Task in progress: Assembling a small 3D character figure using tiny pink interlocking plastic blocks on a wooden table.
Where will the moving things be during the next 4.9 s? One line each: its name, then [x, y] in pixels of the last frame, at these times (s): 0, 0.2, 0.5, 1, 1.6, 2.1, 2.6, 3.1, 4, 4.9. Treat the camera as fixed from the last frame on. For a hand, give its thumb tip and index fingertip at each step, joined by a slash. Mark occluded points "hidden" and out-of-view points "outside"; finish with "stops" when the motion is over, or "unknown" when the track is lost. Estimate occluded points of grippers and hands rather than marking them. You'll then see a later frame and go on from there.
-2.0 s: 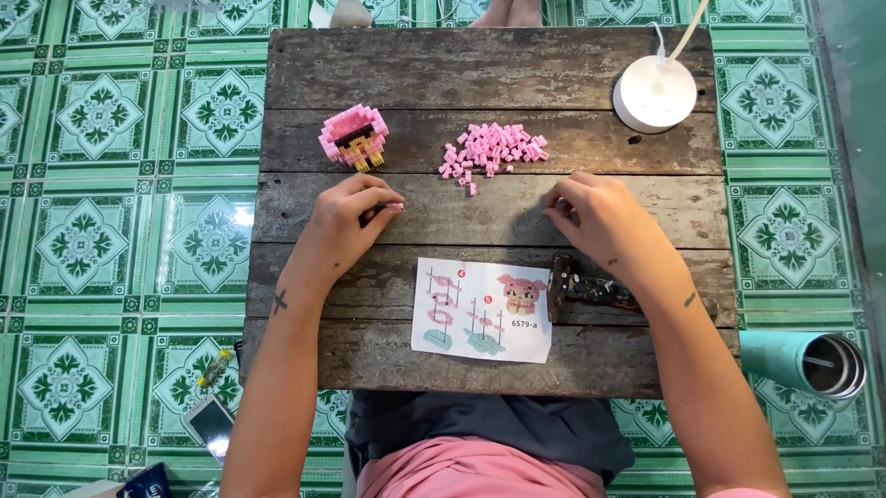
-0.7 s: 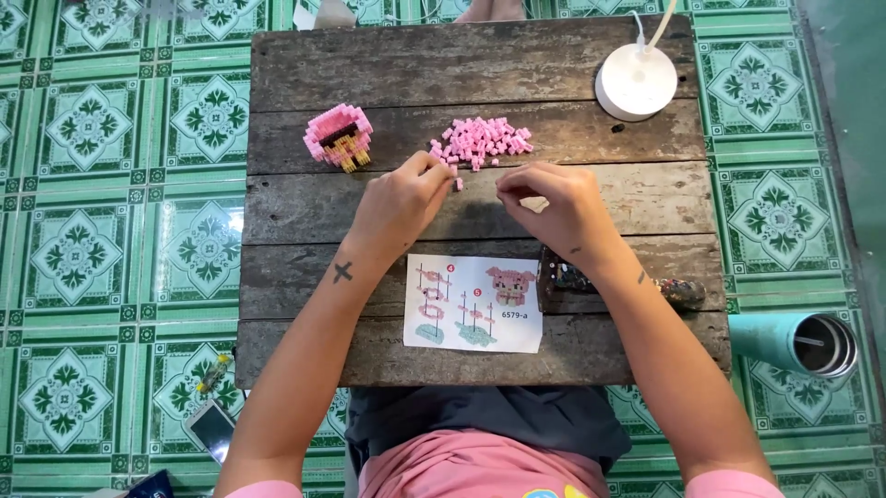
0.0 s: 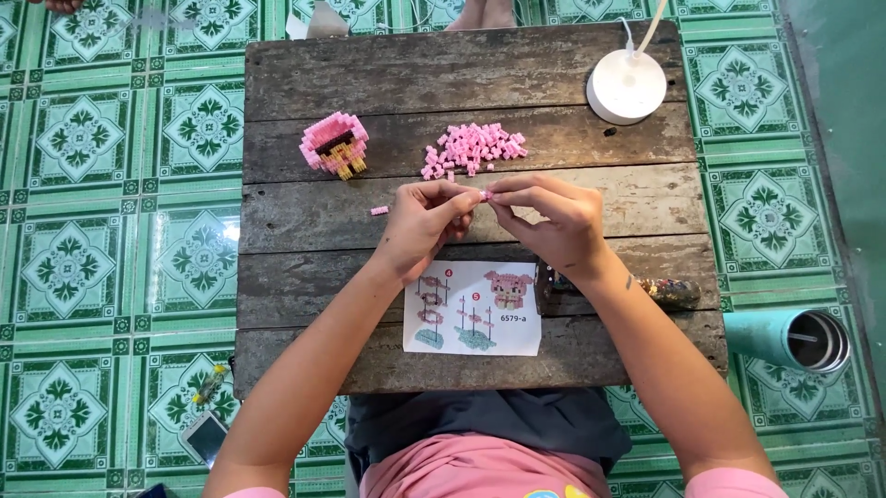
stepped pink block strip: [482, 196] [483, 197] [486, 196] [486, 196] [484, 197] [481, 196] [484, 203] [487, 210] [486, 219] [491, 217]
left hand: [475, 197]/[478, 191] [475, 196]/[479, 192] [478, 195]/[482, 192] [479, 195]/[481, 192] [482, 199]/[483, 195] [480, 202]/[481, 198] [472, 187]/[476, 182] [489, 207]/[489, 208] [481, 217]/[482, 209] [484, 219]/[486, 216]
right hand: [495, 193]/[491, 202] [495, 194]/[491, 203] [495, 194]/[491, 201] [492, 193]/[490, 199] [493, 194]/[491, 202] [493, 198]/[487, 203] [565, 208]/[559, 194] [543, 212]/[535, 203] [508, 224]/[509, 216] [505, 224]/[509, 221]

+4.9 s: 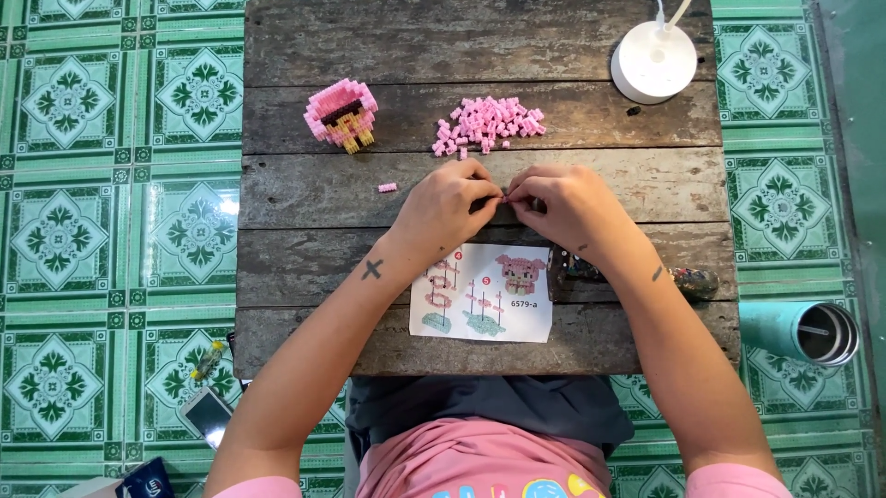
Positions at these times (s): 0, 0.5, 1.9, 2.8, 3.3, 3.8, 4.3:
stepped pink block strip: [503, 199] [500, 198] [450, 309] stops
left hand: [494, 201]/[497, 197] [494, 203]/[495, 196] [456, 319]/[449, 315] [446, 325]/[448, 312] [446, 329]/[447, 317] stops
right hand: [517, 207]/[521, 204] [516, 205]/[521, 202] [494, 143]/[483, 140] [485, 312]/[473, 295] [462, 316]/[454, 303] stops

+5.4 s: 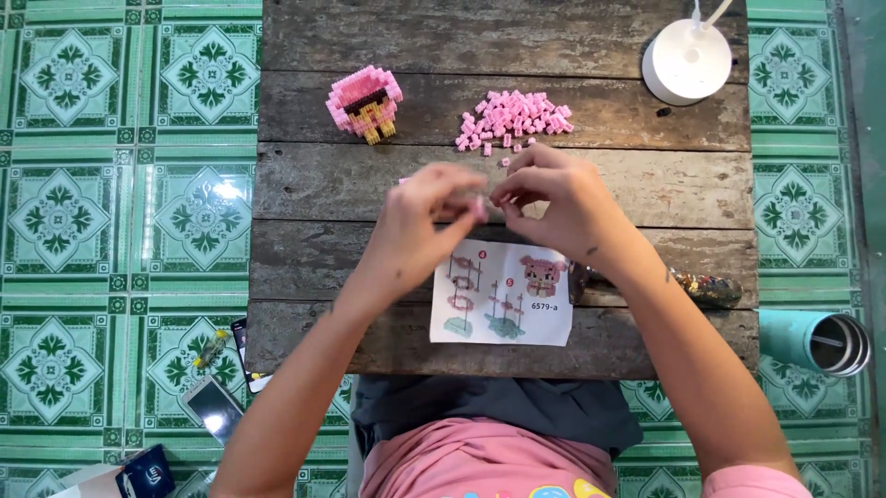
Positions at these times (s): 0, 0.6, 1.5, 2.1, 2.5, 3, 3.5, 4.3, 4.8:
stepped pink block strip: [479, 209] [507, 165] [508, 174] [509, 177] [506, 179] [504, 190] [505, 191] stops
left hand: [478, 213]/[491, 185] [505, 168]/[510, 150] [505, 185]/[508, 165] [509, 189]/[509, 169] [507, 190]/[508, 172] [491, 201]/[492, 189] [487, 193]/[498, 194] [494, 196]/[499, 192] [497, 201]/[499, 196]
right hand: [506, 206]/[501, 194] [528, 172]/[525, 150] [529, 176]/[525, 162] [532, 182]/[527, 168] [528, 185]/[523, 171] [518, 149]/[523, 140] [524, 147]/[528, 137] [539, 189]/[539, 181] [533, 199]/[533, 195]

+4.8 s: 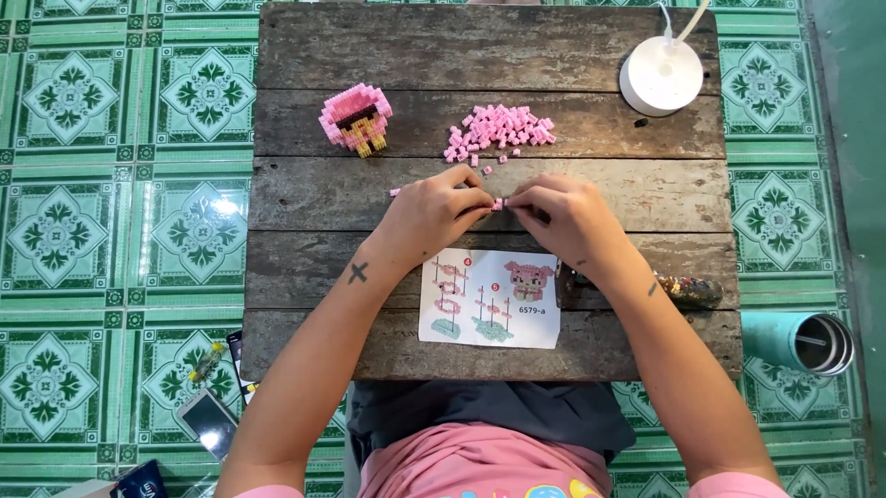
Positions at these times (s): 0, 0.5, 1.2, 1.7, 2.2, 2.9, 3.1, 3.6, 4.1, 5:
left hand: [484, 211]/[486, 207] [484, 210]/[488, 208] [484, 209]/[488, 205] [474, 208]/[477, 201] [479, 195]/[490, 186] [485, 211]/[492, 205] [478, 201]/[486, 198] [480, 214]/[486, 209] stops
right hand: [519, 208]/[518, 205] [518, 206]/[517, 202] [515, 207]/[516, 202] [491, 171]/[496, 156] [484, 161]/[488, 158] [533, 212]/[529, 201] [535, 219]/[532, 211] [509, 220]/[508, 214] [509, 219]/[508, 217] [501, 220]/[501, 219]

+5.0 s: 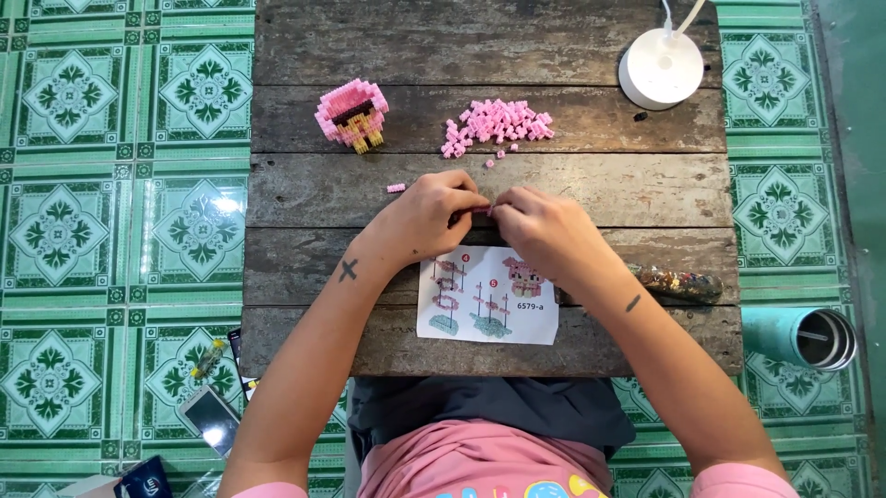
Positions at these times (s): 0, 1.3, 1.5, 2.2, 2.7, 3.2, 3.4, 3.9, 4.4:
left hand: [469, 215]/[485, 208] [447, 153]/[447, 149] [456, 157]/[453, 152] [483, 175]/[488, 153] [484, 176]/[487, 154] [486, 177]/[487, 156] [486, 176]/[487, 154] [487, 177]/[488, 157] [485, 175]/[494, 157]
right hand: [501, 218]/[501, 216] [494, 162]/[497, 154] [512, 169]/[501, 164] [503, 167]/[502, 151] [501, 168]/[502, 150] [502, 168]/[500, 151] [501, 171]/[500, 153] stops

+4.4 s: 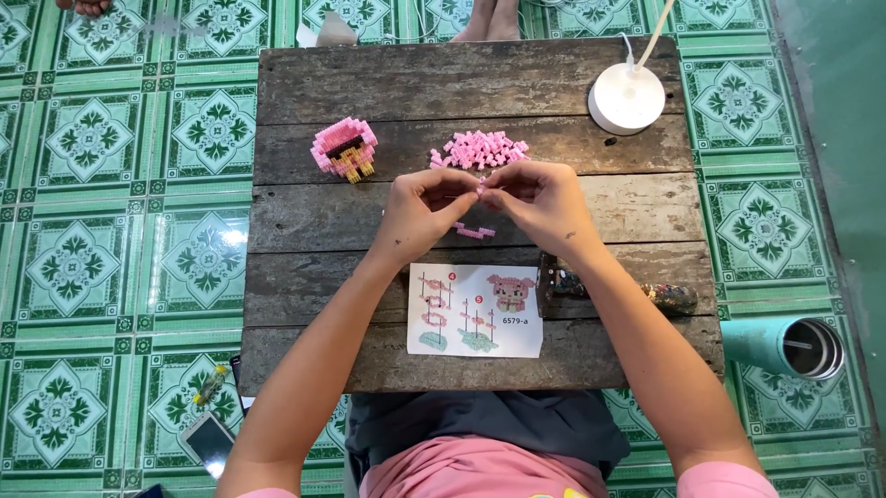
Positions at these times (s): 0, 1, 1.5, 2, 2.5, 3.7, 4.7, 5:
small pink block piece: [482, 187] [504, 219] stops
small pink block piece: hidden hidden [489, 187] [488, 192] [488, 191] [488, 188] [524, 221] [543, 212]
left hand: [472, 200]/[478, 183] [426, 191]/[429, 185] [463, 183]/[475, 174] [480, 201]/[483, 183] [482, 202]/[484, 183] [482, 201]/[482, 182] [460, 213]/[470, 203] [461, 244]/[462, 224]
right hand: [486, 197]/[486, 184] [470, 169]/[475, 162] [497, 202]/[490, 188] [499, 201]/[494, 184] [495, 202]/[495, 185] [495, 198]/[496, 182] [543, 218]/[532, 212] [546, 213]/[542, 213]

